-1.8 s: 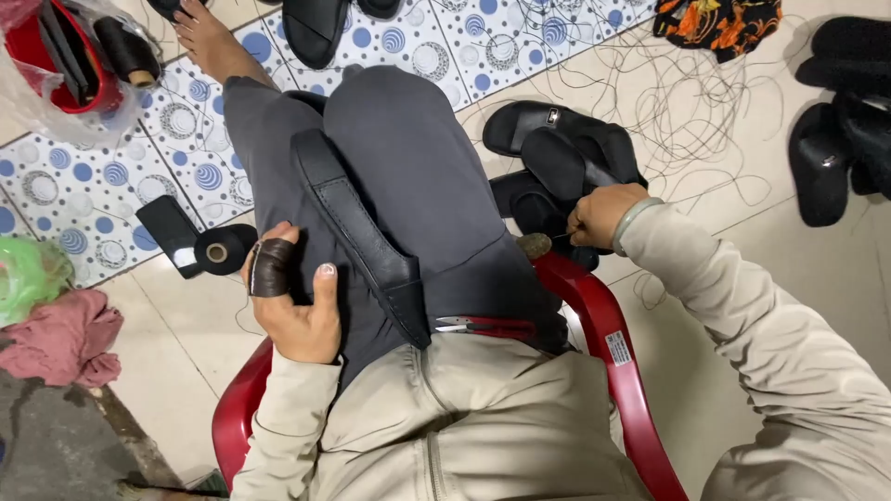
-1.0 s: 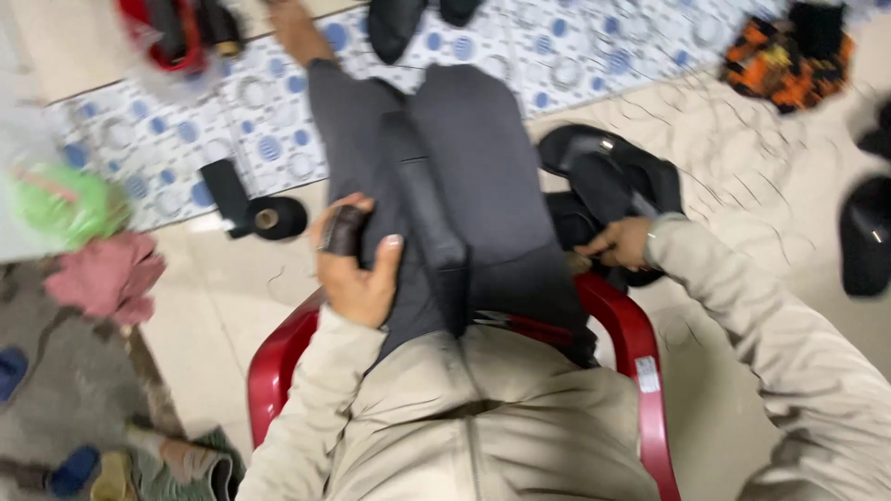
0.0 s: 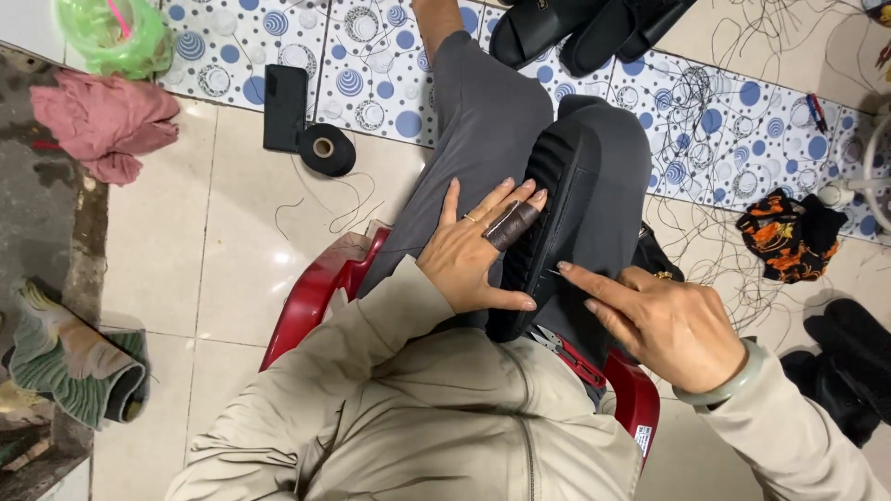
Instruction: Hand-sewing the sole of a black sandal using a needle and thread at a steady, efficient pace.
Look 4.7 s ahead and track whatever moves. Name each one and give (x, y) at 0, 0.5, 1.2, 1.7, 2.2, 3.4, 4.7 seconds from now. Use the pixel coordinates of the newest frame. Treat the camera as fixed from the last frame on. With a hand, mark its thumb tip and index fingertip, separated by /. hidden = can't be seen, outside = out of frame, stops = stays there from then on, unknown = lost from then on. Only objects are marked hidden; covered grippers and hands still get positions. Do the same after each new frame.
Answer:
left hand: (537, 309)/(541, 197) (538, 309)/(543, 198) (535, 313)/(549, 200) (524, 304)/(541, 209) (518, 253)/(527, 249) (514, 269)/(528, 218) (556, 329)/(514, 290)
right hand: (597, 302)/(569, 265) (597, 303)/(569, 264) (587, 300)/(576, 238) (566, 297)/(568, 236) (567, 288)/(565, 234) (572, 282)/(564, 236) (557, 303)/(565, 297)

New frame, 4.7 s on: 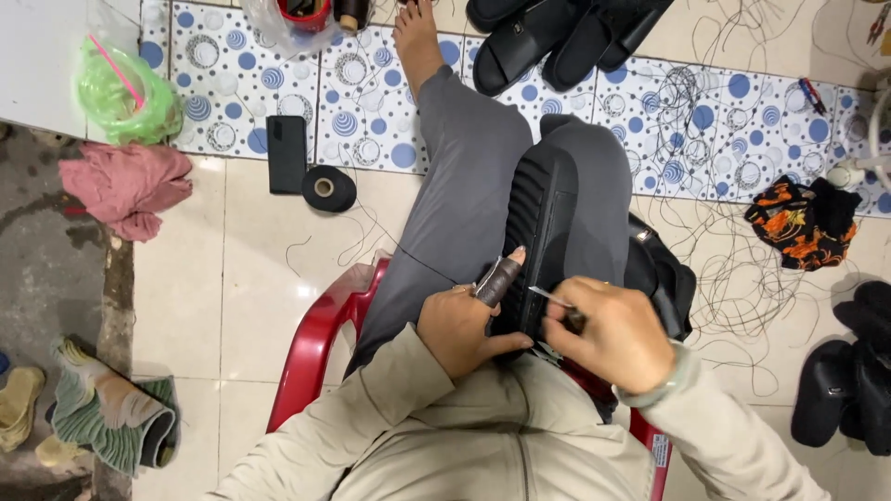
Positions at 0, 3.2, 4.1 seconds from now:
black sandal: (537, 244) (523, 206) (533, 256)
sewing awl: (565, 309) hidden (558, 293)
black sewing thread: (425, 264) hidden (386, 259)
left hand: (545, 347)/(501, 313) (427, 201)/(432, 178) (525, 332)/(525, 220)
right hand: (545, 321)/(553, 314) (418, 40)/(407, 3) (586, 313)/(557, 278)

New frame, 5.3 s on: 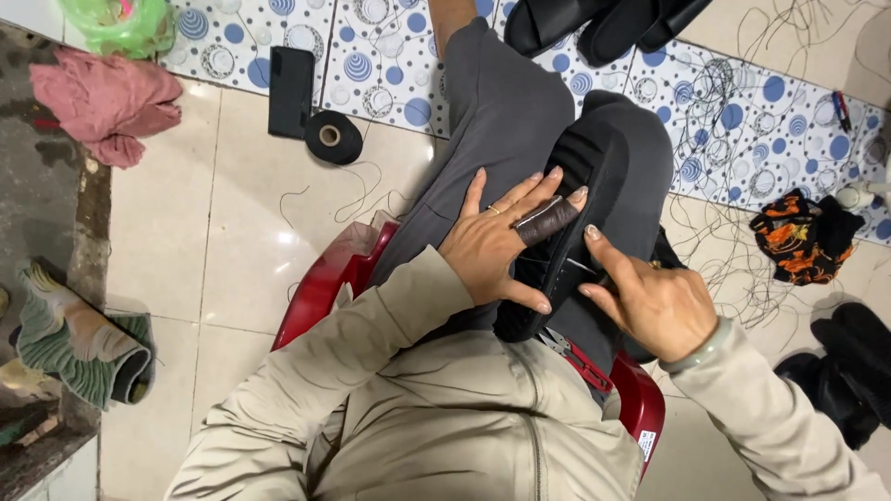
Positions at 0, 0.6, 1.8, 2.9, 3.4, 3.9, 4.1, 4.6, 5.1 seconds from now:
sewing awl: (599, 276) (598, 282) (656, 344) (862, 310) (621, 309) (649, 319) (624, 300) (645, 288) (595, 269)
black sewing thread: (425, 212) (450, 241) (501, 220) (674, 271) (486, 239) (651, 244) (632, 172) (468, 198) (442, 224)
left hand: (553, 318)/(578, 198) (547, 309)/(557, 258) (540, 285)/(546, 253) (525, 325)/(530, 241) (528, 314)/(533, 238) (587, 204)/(578, 197) (556, 9)/(582, 35) (400, 122)/(373, 101) (556, 311)/(569, 196)
right hand: (584, 291)/(597, 234) (592, 291)/(584, 236) (675, 351)/(672, 348) (810, 293)/(844, 255) (610, 319)/(619, 321) (635, 313)/(630, 282) (596, 285)/(618, 309) (642, 305)/(634, 263) (615, 300)/(598, 260)

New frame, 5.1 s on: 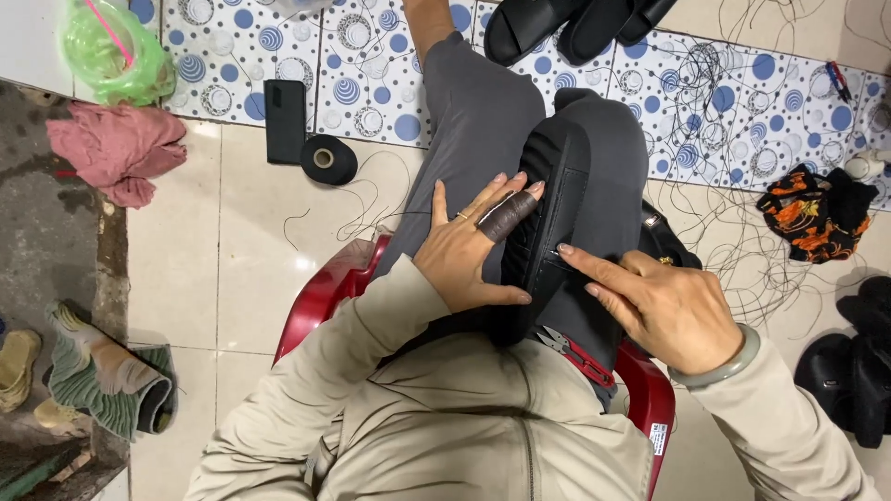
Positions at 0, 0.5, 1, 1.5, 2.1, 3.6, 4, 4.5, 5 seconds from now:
sewing awl: (571, 259) (589, 267) (581, 264) (575, 260) (573, 259) hidden (608, 275) (583, 251) (572, 252)
black sewing thread: (404, 214) (404, 214) (404, 214) (418, 231) (404, 235) (581, 275) (542, 165) (467, 211) (412, 178)
left hand: (536, 303)/(537, 190) (540, 303)/(542, 192) (505, 265)/(499, 226) (520, 255)/(513, 254) (517, 261)/(522, 227) (506, 306)/(531, 296) outside/(509, 7) (445, 160)/(416, 114) (550, 285)/(545, 172)
right hand: (593, 288)/(571, 250) (583, 278)/(574, 220) (568, 280)/(579, 216) (565, 267)/(558, 214) (566, 268)/(557, 217) (848, 295)/(843, 277) (580, 256)/(609, 281) (603, 281)/(587, 241) (597, 283)/(578, 246)

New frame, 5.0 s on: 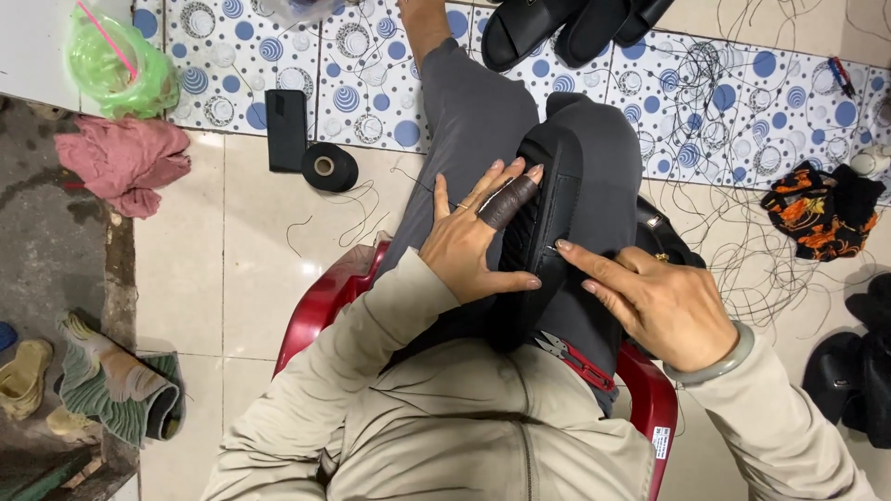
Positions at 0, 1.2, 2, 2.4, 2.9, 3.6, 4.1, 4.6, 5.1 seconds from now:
sewing awl: (565, 253) (577, 257) (618, 289) (642, 308) (583, 267) (621, 275) (648, 251) (572, 245) (576, 251)
black sewing thread: (415, 181) (415, 181) (429, 227) (618, 252) (443, 216) (551, 183) (443, 197) (401, 244) (401, 244)
left hand: (544, 287)/(536, 175) (529, 276)/(525, 190) (547, 270)/(520, 215) (544, 319)/(542, 278) (535, 313)/(531, 249) (523, 23)/(544, 24) (365, 93)/(366, 117) (544, 286)/(537, 171) (551, 287)/(545, 172)
right hand: (591, 284)/(570, 248) (564, 277)/(574, 212) (602, 289)/(562, 218) (619, 313)/(610, 299) (565, 273)/(572, 269) (584, 274)/(599, 280) (640, 269)/(632, 221) (594, 274)/(573, 236) (584, 269)/(576, 227)

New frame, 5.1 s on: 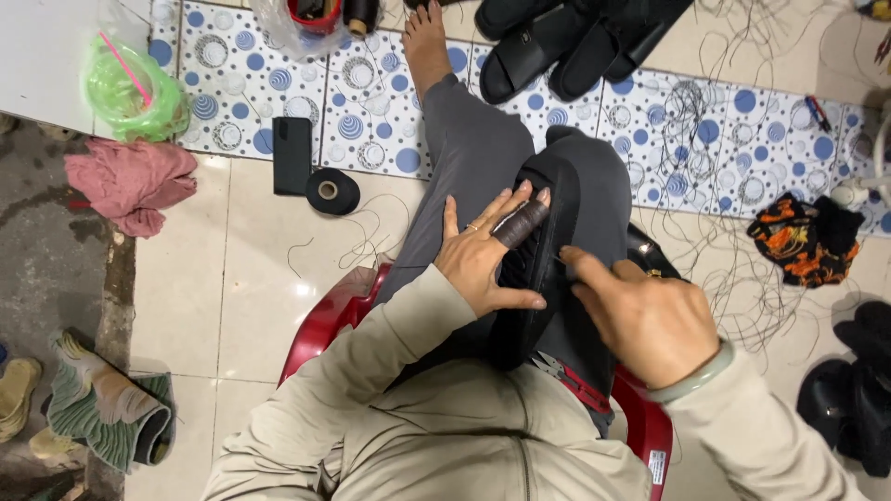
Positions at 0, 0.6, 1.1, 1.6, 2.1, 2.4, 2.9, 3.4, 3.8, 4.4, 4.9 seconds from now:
sewing awl: (571, 273) (576, 264) (567, 261) (637, 280) (616, 270) (634, 297) (625, 291) (647, 260) (563, 253) (570, 261) (579, 253)
black sewing thread: (406, 266) (406, 266) (398, 258) (420, 247) (433, 226) (438, 232) (561, 239) (473, 178) hidden hidden hidden
left hand: (548, 307)/(541, 198) (543, 307)/(537, 198) (529, 282)/(516, 267) (540, 293)/(497, 270) (530, 325)/(515, 265) (522, 331)/(507, 252) (555, 151)/(519, 176) (423, 13)/(448, 21) (519, 280)/(516, 178) (544, 291)/(541, 184) (544, 288)/(541, 180)
right hand: (578, 290)/(570, 250) (562, 276)/(566, 223) (559, 272)/(552, 222) (650, 297)/(624, 234) (584, 275)/(590, 262) (594, 316)/(598, 315) (588, 293)/(592, 276) (630, 266)/(642, 245) (591, 278)/(567, 244) (581, 282)/(568, 241) (565, 269)/(569, 209)

